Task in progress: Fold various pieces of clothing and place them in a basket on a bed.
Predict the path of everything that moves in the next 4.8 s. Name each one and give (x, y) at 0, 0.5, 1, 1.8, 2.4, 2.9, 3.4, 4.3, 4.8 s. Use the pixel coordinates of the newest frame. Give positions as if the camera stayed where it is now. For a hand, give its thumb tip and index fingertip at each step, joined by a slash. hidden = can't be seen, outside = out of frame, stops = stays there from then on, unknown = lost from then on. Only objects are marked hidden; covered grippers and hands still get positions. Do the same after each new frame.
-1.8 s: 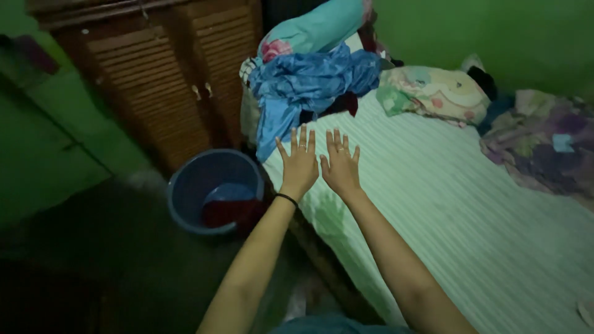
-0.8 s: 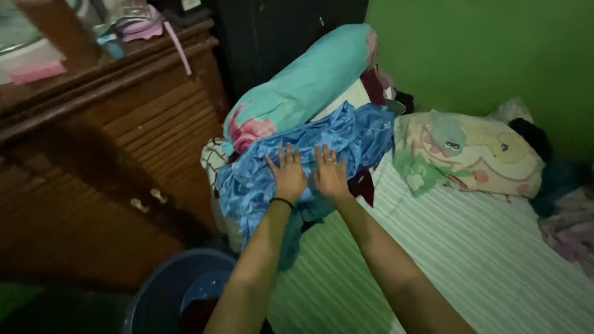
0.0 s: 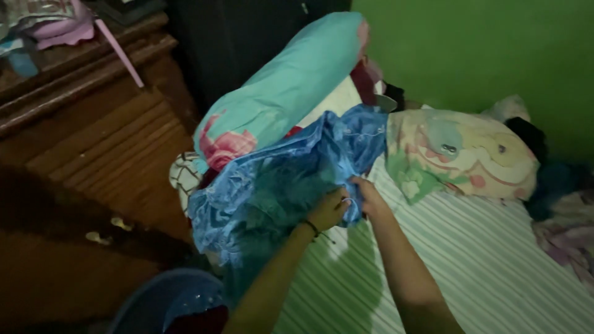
plain blue satin garment: (302, 181) (412, 239) outside (470, 331) outside outside outside outside outside
left hand: (350, 201)/(347, 199) (366, 234)/(353, 217) (435, 314)/(429, 284) outside outside outside outside outside outside
right hand: (349, 177)/(345, 177) (540, 280)/(529, 268) outside outside outside outside outside unknown

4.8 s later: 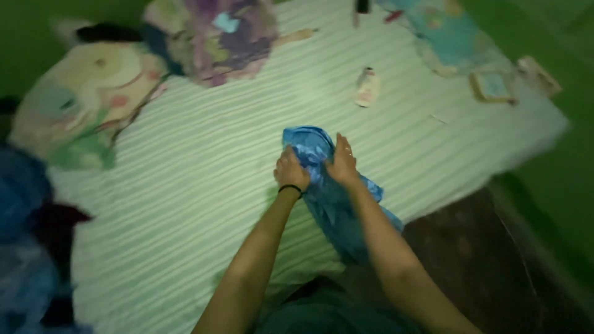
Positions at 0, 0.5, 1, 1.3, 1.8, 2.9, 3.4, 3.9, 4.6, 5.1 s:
plain blue satin garment: (329, 190) (314, 140) (314, 140) (314, 140) (314, 140) (314, 140) (314, 140) (314, 140) hidden hidden
embroidered blue satin garment: (20, 232) (20, 232) outside (2, 301) (78, 263) (307, 201) (389, 180) (431, 196) (286, 127) (286, 127)
left hand: (306, 169)/(286, 145) (193, 210)/(160, 195) (89, 319)/(60, 322) (92, 306)/(78, 311) (138, 234)/(135, 233) (301, 144)/(299, 135) (374, 149)/(373, 128) (378, 151)/(378, 135) (213, 180)/(190, 165) (116, 260)/(83, 257)
right hand: (323, 159)/(337, 133) (207, 195)/(197, 164) (93, 291)/(54, 275) (79, 285)/(77, 260) (160, 199)/(158, 199) (360, 165)/(397, 133) (445, 153)/(457, 144) (442, 136)/(457, 119) (225, 163)/(228, 126) (124, 240)/(100, 210)

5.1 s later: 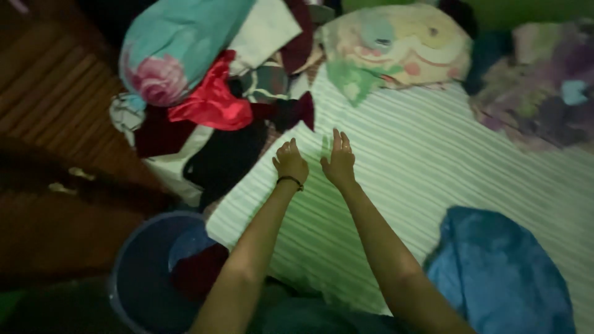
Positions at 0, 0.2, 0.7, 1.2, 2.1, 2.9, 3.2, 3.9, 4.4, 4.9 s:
teal bolster pillow: (184, 42) (184, 42) (184, 42) outside (282, 30) (415, 138) (424, 126) stops
folded white towel: (263, 32) (263, 32) (263, 32) (263, 32) (263, 32) (263, 32) (263, 32) (263, 32) (291, 18) (311, 70)
left hand: (302, 161)/(292, 139) (283, 159)/(270, 138) (262, 139)/(246, 124) (207, 52)/(176, 36) (276, 94)/(267, 82) (362, 150)/(354, 138) (325, 111)/(312, 94) (295, 63)/(285, 44) (307, 65)/(288, 33) (302, 125)/(283, 93)
right hand: (323, 159)/(338, 128) (301, 151)/(310, 121) (274, 129)/(278, 99) (236, 57)/(241, 31) (317, 26)/(316, 34) (424, 120)/(425, 120) (366, 81)/(367, 73) (308, 53)/(337, 33) (319, 31)/(323, 18) (319, 81)/(316, 79)

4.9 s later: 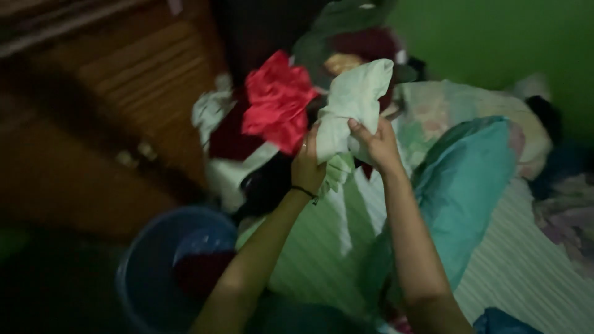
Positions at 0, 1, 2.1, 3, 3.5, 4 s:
folded white towel: (351, 111) (137, 249) (196, 249) stops
dark green garment with plaid trim: (334, 32) (334, 32) (334, 32) (322, 109) (329, 112) (332, 128)
left hand: (325, 157)/(316, 122) (152, 272)/(129, 251) (256, 161)/(249, 137) (315, 125)/(312, 107) (323, 111)/(316, 108) (336, 111)/(332, 108)
right hand: (352, 122)/(350, 120) (158, 235)/(162, 231) (274, 157)/(276, 136) (320, 133)/(336, 114) (343, 129)/(345, 121) (351, 157)/(348, 142)

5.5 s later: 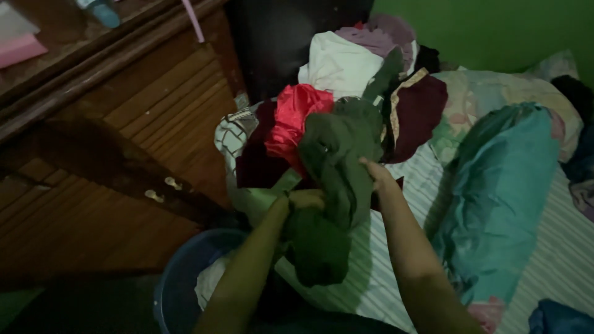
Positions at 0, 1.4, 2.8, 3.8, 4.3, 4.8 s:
dark green garment with plaid trim: (336, 176) (223, 189) (176, 299) (199, 285) stops
maroon garment with gold trim: (415, 113) (415, 113) (415, 113) (415, 113) (394, 112) (388, 147)
left hand: (320, 207)/(328, 205) (142, 286)/(133, 288) (156, 296)/(136, 295) (309, 162)/(306, 135) (337, 157)/(337, 134) (342, 171)/(343, 151)
right hand: (361, 152)/(351, 155) (194, 291)/(179, 273) (161, 279)/(143, 264) (331, 150)/(333, 126) (369, 143)/(378, 120) (387, 195)/(397, 201)

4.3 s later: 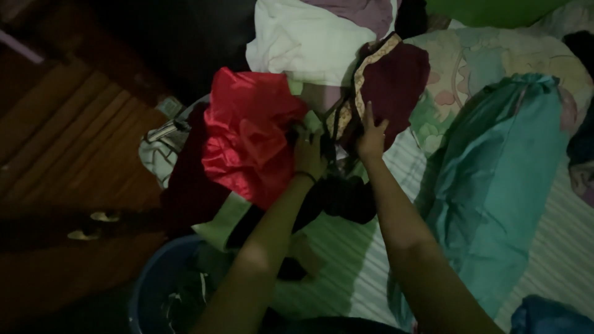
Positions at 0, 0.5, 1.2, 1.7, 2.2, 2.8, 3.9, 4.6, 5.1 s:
maroon garment with gold trim: (390, 88) (381, 117) (396, 109) stops
red satin and dark clothes bundle: (252, 135) (252, 135) (252, 135) (284, 145) (280, 149) (222, 171) (135, 318) (164, 318) (164, 318)
left hand: (322, 157)/(318, 128) (330, 172)/(329, 146) (329, 195)/(333, 183) (301, 198)/(271, 168) (257, 201)/(218, 163) (217, 235)/(211, 237) outside (185, 265)/(154, 255) (200, 245)/(183, 230)
right hand: (360, 135)/(369, 103) (385, 183)/(397, 187) (361, 202)/(359, 187) (341, 198)/(347, 180) (285, 193)/(304, 146) (226, 225)/(231, 185) (176, 326)/(158, 302) (199, 200)/(193, 180) (261, 146)/(268, 145)

